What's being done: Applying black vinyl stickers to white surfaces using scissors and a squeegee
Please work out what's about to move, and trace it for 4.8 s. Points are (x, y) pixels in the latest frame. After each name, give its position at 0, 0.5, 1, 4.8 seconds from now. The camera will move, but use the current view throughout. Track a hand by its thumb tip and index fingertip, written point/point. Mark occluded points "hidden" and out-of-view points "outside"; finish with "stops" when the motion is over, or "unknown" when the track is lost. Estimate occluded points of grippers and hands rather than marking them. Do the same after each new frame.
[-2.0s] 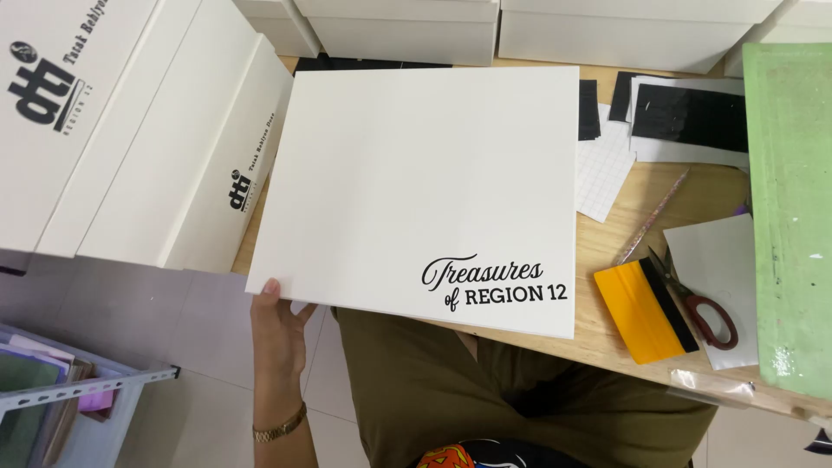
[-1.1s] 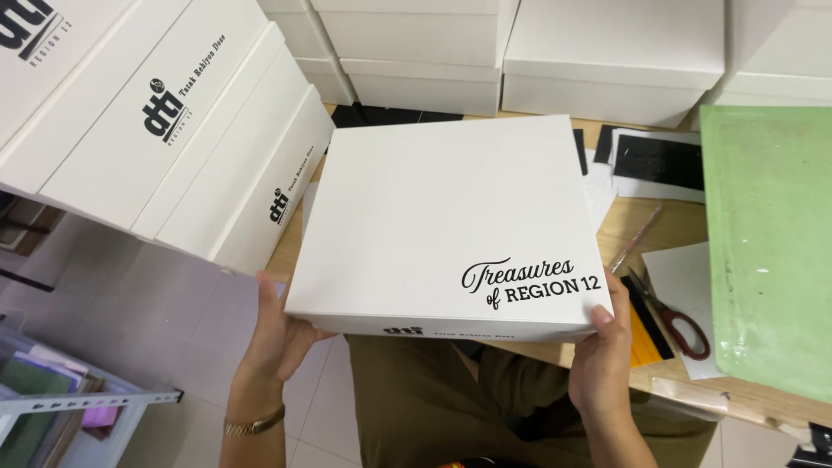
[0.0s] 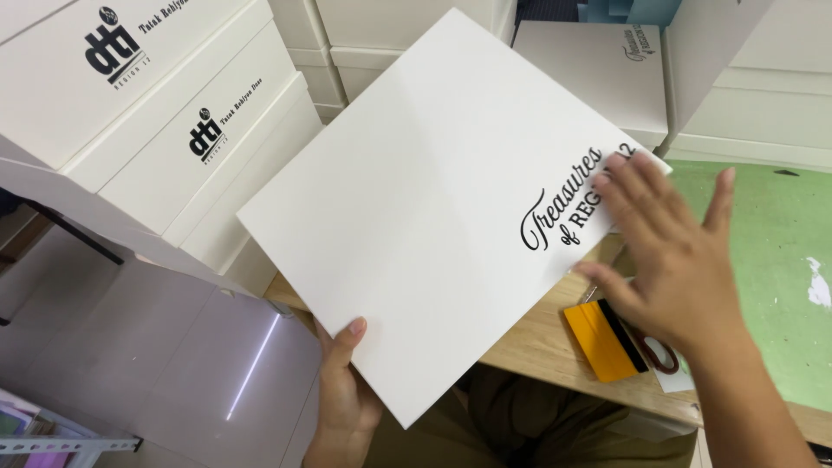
white box with Treasures of Region 12 lettering: (442, 214) (458, 219) (528, 191) (565, 106)
left hand: (361, 324)/(338, 280) (404, 315)/(382, 282) (514, 305)/(444, 276) (365, 315)/(408, 279)
right hand: (576, 267)/(595, 178) (589, 283)/(617, 189) (611, 372)/(668, 285) (585, 378)/(612, 356)

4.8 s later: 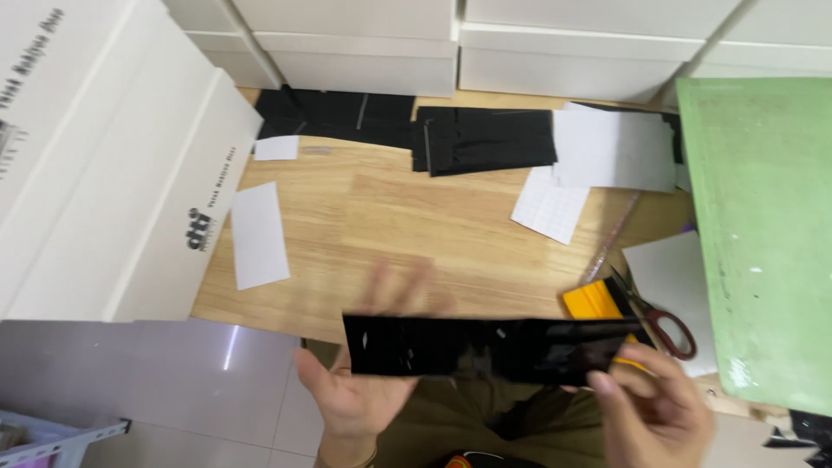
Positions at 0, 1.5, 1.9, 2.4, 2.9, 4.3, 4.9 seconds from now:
glossy black vinyl sticker strip: (487, 348) (449, 326) (449, 327) (484, 360) (483, 365) (498, 371) (489, 373)
red-handled scissors: (654, 319) (633, 376) (593, 424) (566, 435) (567, 441) (577, 433) (569, 419)
left hand: (307, 375)/(364, 300) (459, 337)/(463, 345) (465, 335)/(477, 361) (506, 364)/(514, 398) (510, 364)/(514, 408) (526, 376)/(522, 410) (518, 381)/(519, 414)
right hand: (594, 381)/(627, 351) (681, 378)/(590, 365) (604, 454)/(571, 394) outside/(523, 421) outside/(526, 412) (573, 466)/outside (561, 451)/(528, 395)

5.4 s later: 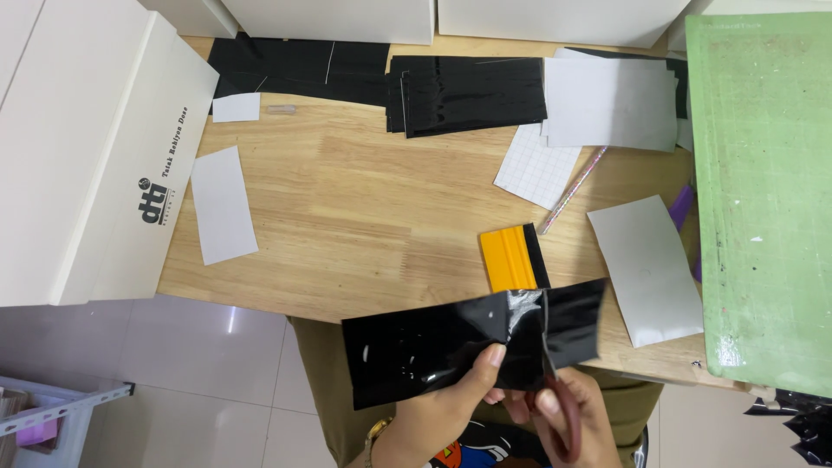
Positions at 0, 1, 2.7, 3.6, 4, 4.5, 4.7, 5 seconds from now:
glossy black vinyl sticker strip: (445, 348) (396, 316) hidden (477, 277) stops
red-handled scissors: (553, 380) (640, 283) stops
orange squeegee with black edge: (514, 257) (514, 257) (521, 281) (325, 168) stops
clear transfer tape piece: hidden hidden hidden hidden hidden (651, 399) (577, 451) (551, 417)
left hand: (499, 352)/(495, 376) (442, 324)/(428, 299) (537, 330)/(525, 220) (430, 269)/(428, 221) (450, 301)/(460, 258) (479, 364)/(488, 353) (524, 396)/(570, 396) (527, 405)/(536, 386)
right hand: (536, 393)/(520, 405) (637, 301)/(657, 290) (558, 367)/(559, 340) (523, 279)/(528, 256) (638, 389)/(660, 386) (646, 433)/(650, 439) outside (568, 449)/(568, 412)

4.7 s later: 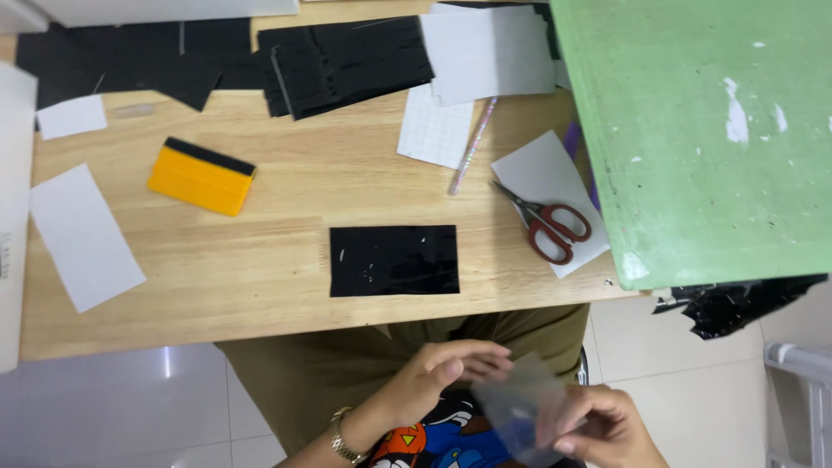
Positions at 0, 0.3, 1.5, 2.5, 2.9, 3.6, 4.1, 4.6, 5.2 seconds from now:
clear transfer tape piece: (523, 406) (494, 381) (459, 383) (227, 288) (232, 277) hidden hidden hidden hidden
white backing paper strip: (86, 237) (86, 237) (179, 302) (244, 279) (245, 272) (253, 282) (224, 204) outside (204, 57)
large white backing sheet: (487, 55) (487, 55) (487, 55) (487, 55) (487, 55) (487, 55) (487, 55) (473, 55) (293, 32)
left hand: (460, 372)/(508, 355) (466, 379)/(471, 357) (155, 370)/(161, 348) (175, 341)/(161, 320) (210, 315)/(184, 297) (240, 355)/(201, 325) (163, 257)/(177, 242) (311, 71)/(309, 21) (232, 58)/(233, 54)
right hand: (554, 441)/(558, 437) (517, 403)/(510, 369) (478, 369)/(465, 354) (269, 243)/(269, 240) (274, 237)/(264, 188) (403, 135)/(401, 68) (433, 112)/(463, 49) (481, 91)/(467, 46) (430, 107)/(464, 38)

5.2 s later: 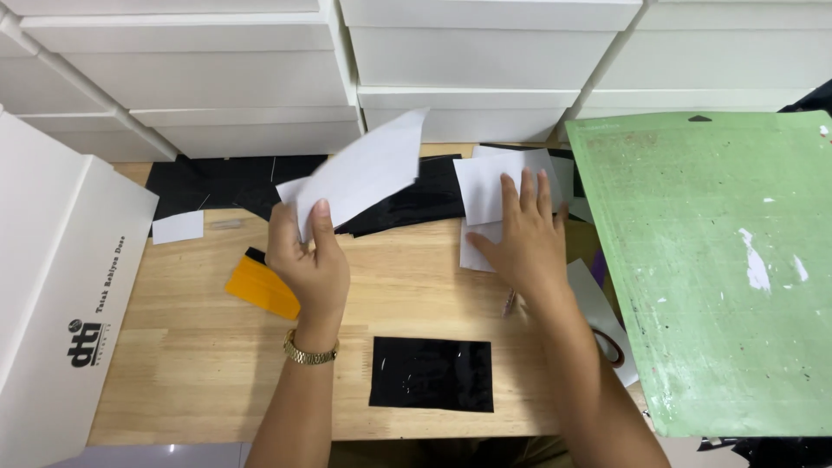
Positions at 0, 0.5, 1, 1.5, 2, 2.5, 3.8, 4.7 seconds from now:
large white backing sheet: (364, 173) (336, 155) (365, 167) (347, 192) (365, 127) (356, 117) (333, 127) (323, 122)
squarish white backing sheet: (494, 186) (455, 206) (436, 222) (406, 196) (355, 181) (334, 180) (294, 213) (295, 203)
narrow white backing sheet: hidden hidden (501, 177) (501, 177) (501, 177) (465, 161) (237, 233) (250, 214)
grid-printed backing paper: (477, 248) (477, 248) (477, 248) (477, 248) (477, 248) (477, 248) (513, 255) (440, 380)
left hand: (320, 201)/(320, 197) (287, 213)/(290, 193) (314, 214)/(324, 197) (330, 205)/(360, 201) (316, 197)/(323, 193) (307, 197)/(315, 190) (295, 194)/(294, 185) (288, 192)/(284, 174)
right hand: (471, 231)/(503, 178) (513, 194)/(519, 187) (494, 204)/(498, 203) (403, 246)/(403, 254) (484, 205)/(514, 166) (522, 177)/(519, 171) (588, 256)/(580, 256) (496, 324)/(493, 321)

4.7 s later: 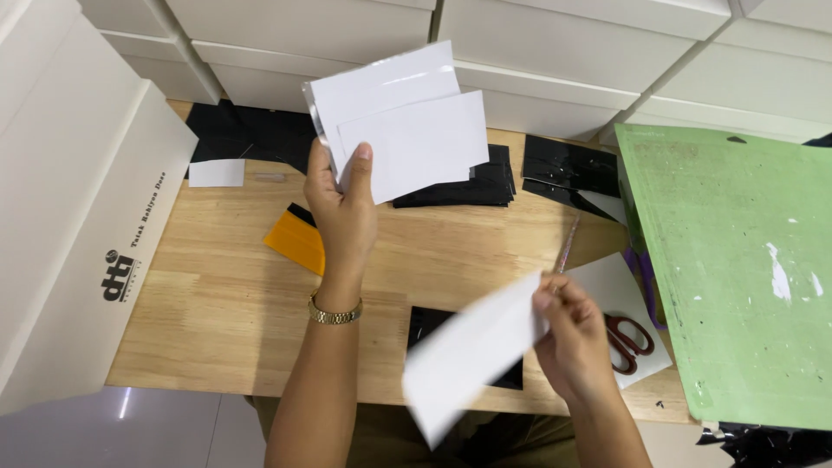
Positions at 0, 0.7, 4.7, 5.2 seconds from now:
large white backing sheet: (383, 86) (403, 103) hidden (253, 202)
squarish white backing sheet: (400, 149) (413, 158) hidden (269, 263)
narrow white backing sheet: (426, 137) (506, 178) hidden (303, 262)
grid-printed backing paper: (474, 354) outside hidden hidden
left hand: (363, 146)/(357, 128) (385, 154)/(374, 141) unknown
right hand: (537, 305)/(534, 302) (636, 447)/(608, 445) (513, 402)/(510, 381) unknown

